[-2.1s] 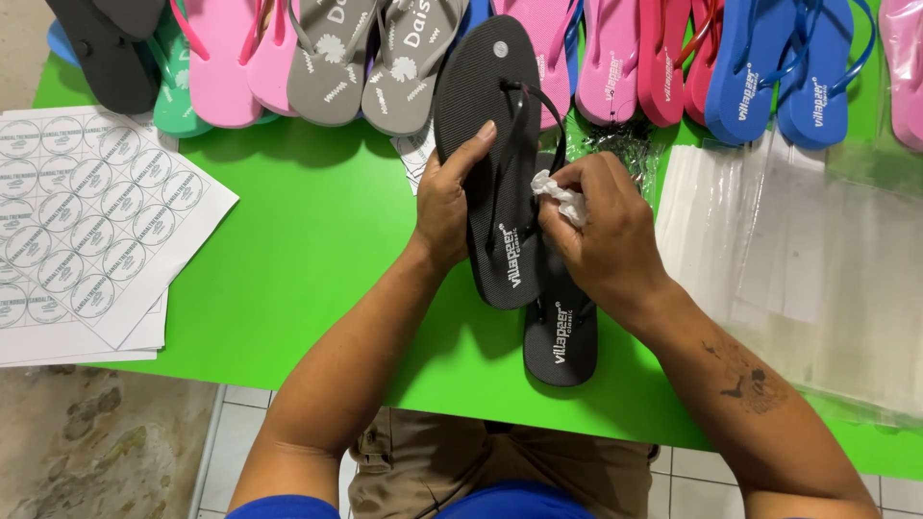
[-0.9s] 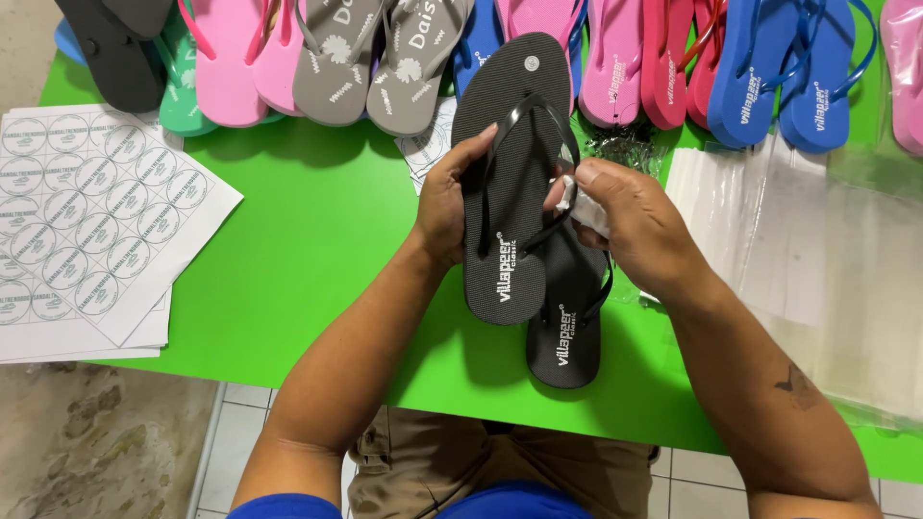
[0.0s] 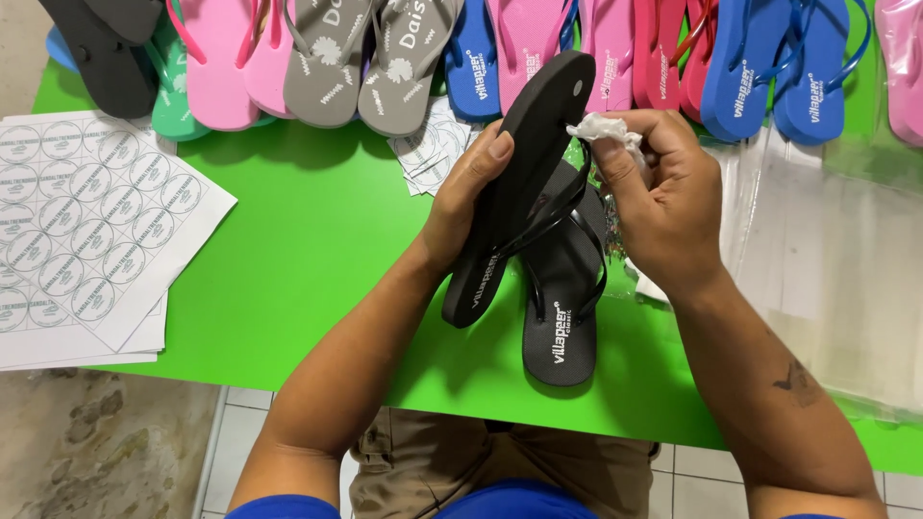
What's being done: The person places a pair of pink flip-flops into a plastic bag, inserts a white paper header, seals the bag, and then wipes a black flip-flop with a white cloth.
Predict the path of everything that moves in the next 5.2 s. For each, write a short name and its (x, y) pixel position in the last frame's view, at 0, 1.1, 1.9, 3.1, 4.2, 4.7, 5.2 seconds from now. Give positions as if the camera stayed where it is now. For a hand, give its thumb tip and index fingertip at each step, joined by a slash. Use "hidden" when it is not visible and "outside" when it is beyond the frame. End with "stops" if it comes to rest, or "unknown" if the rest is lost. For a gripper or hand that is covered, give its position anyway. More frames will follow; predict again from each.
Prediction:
black flip-flop: (516, 185) (517, 177) (494, 172) (556, 189) (597, 240) stops
crumpled white cloth: (609, 137) (591, 174) (521, 220) (700, 101) (667, 122) (636, 149) (640, 147)
left hand: (508, 138)/(544, 130) (507, 148)/(533, 118) (469, 119)/(497, 146) (572, 205)/(575, 180) (627, 253)/(612, 217) stops
right hand: (600, 137)/(597, 129) (583, 165)/(559, 147) (517, 224)/(500, 223) (707, 93)/(711, 47) (664, 122)/(659, 108) (636, 158)/(649, 149) (654, 155)/(636, 122)

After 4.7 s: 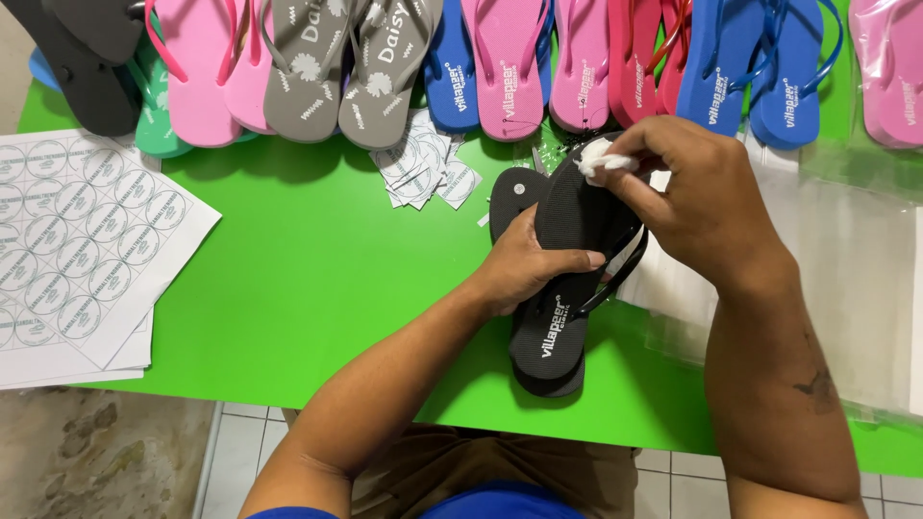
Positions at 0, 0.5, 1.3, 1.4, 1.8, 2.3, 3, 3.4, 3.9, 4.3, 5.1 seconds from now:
black flip-flop: (574, 248) (572, 247) (574, 246) (575, 246) (572, 271) (575, 245) (573, 245) (574, 248) (580, 249) (576, 240) (542, 208)
crumpled white cloth: (604, 160) (608, 159) (605, 158) (604, 160) (568, 204) (634, 147) (615, 164) (601, 173) (645, 146) (698, 110) (609, 195)
left hand: (602, 261)/(588, 225) (598, 263)/(582, 228) (598, 260)/(581, 226) (599, 259)/(583, 225) (595, 262)/(591, 220) (597, 261)/(582, 222) (602, 261)/(586, 225) (606, 265)/(594, 237) (614, 281)/(605, 224) (551, 249)/(591, 208) (490, 177)/(554, 168)
right hand: (605, 169)/(617, 161) (622, 166)/(603, 134) (595, 171)/(601, 163) (596, 164)/(608, 151) (569, 210)/(558, 192) (638, 158)/(624, 141) (610, 174)/(608, 151) (596, 182)/(590, 166) (637, 154)/(640, 136) (676, 106)/(709, 88) (595, 199)/(613, 169)

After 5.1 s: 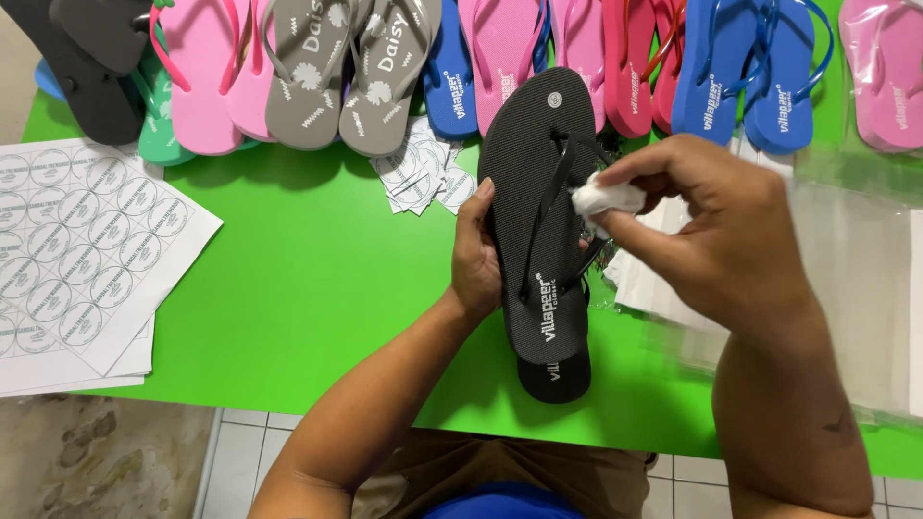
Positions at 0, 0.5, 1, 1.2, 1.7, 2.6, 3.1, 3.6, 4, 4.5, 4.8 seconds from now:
black flip-flop: (539, 213) (533, 203) (520, 188) (517, 177) (502, 154) (480, 145) (484, 142) (517, 170) (564, 239) (545, 221) (513, 193)
crumpled white cloth: (606, 200) (561, 169) (551, 246) (557, 228) (538, 224) (509, 273) (545, 241) (618, 224) (689, 98) (647, 116) (585, 152)
left hand: (488, 183)/(551, 174) (479, 185)/(528, 190) (461, 176)/(511, 179) (459, 165)/(529, 163) (461, 164)/(533, 153) (445, 159)/(517, 137) (446, 156)/(521, 135) (498, 165)/(503, 147) (554, 211)/(558, 170) (536, 193)/(535, 162) (501, 167)/(496, 143)
right hand: (592, 205)/(609, 175) (566, 179)/(561, 161) (552, 255)/(540, 231) (550, 243)/(546, 213) (536, 230)/(530, 209) (513, 293)/(501, 273) (542, 255)/(538, 232) (607, 242)/(613, 207) (669, 101)/(694, 66) (626, 123)/(661, 109) (571, 170)/(593, 148)

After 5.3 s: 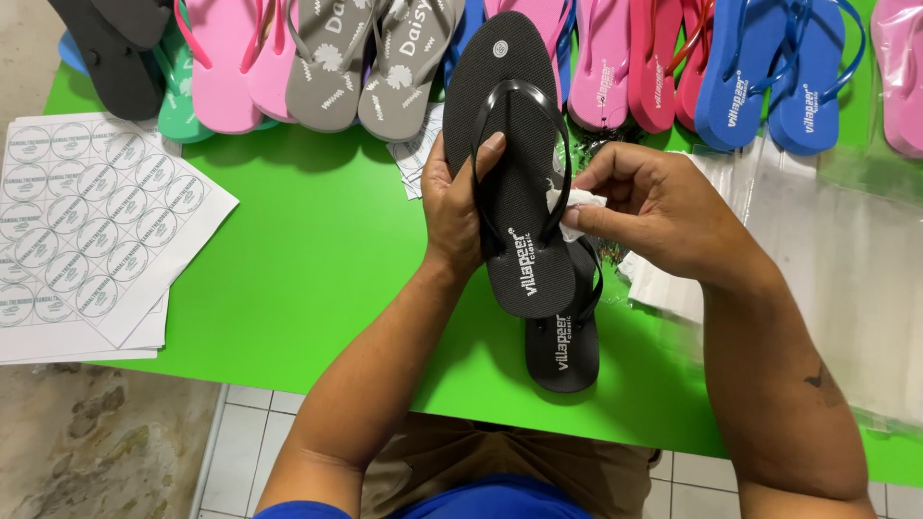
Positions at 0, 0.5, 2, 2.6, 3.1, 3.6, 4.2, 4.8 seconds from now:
black flip-flop: (511, 166) (482, 156) (579, 256) (568, 230) (507, 85) (582, 101) (544, 254) (543, 284)
crumpled white cloth: (577, 206) (566, 216) (673, 122) (708, 101) (709, 109) (775, 58) (643, 141) (633, 152)
left hand: (497, 138)/(490, 117) (464, 129)/(455, 111) (580, 233)/(606, 199) (563, 191)/(572, 155) (448, 123)/(432, 115) (485, 156)/(520, 127) (564, 187)/(577, 176) (584, 231)/(590, 239)
right hand: (565, 219)/(577, 201) (559, 224)/(568, 207) (689, 113)/(673, 101) (709, 107)/(701, 83) (719, 119)/(709, 87) (756, 56)/(780, 37) (639, 150)/(638, 121) (633, 168)/(612, 148)

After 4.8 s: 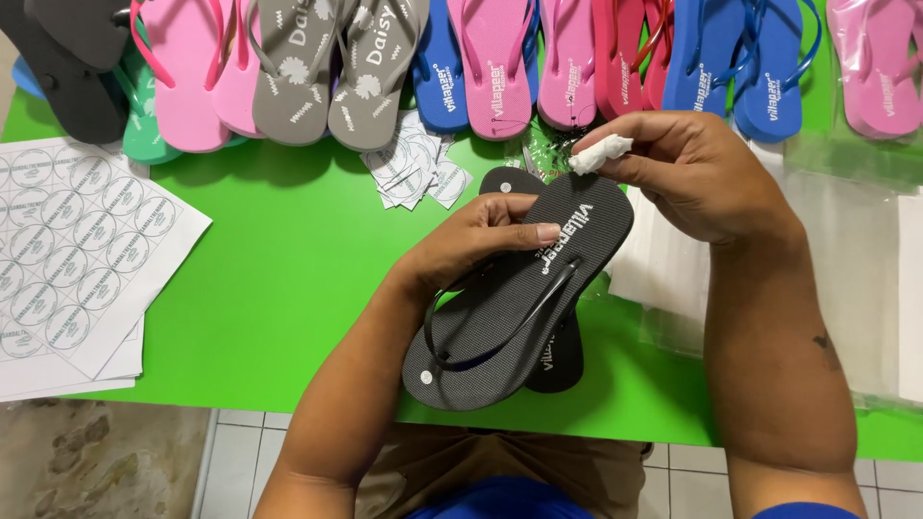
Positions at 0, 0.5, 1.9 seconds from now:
black flip-flop: (519, 288) (509, 277) (472, 202)
crumpled white cloth: (600, 153) (600, 143) (526, 187)
left hand: (555, 234)/(563, 241) (543, 215)/(549, 224) (440, 126)/(454, 118)
right hand: (601, 168)/(580, 150) (598, 155)/(585, 138) (531, 200)/(525, 178)

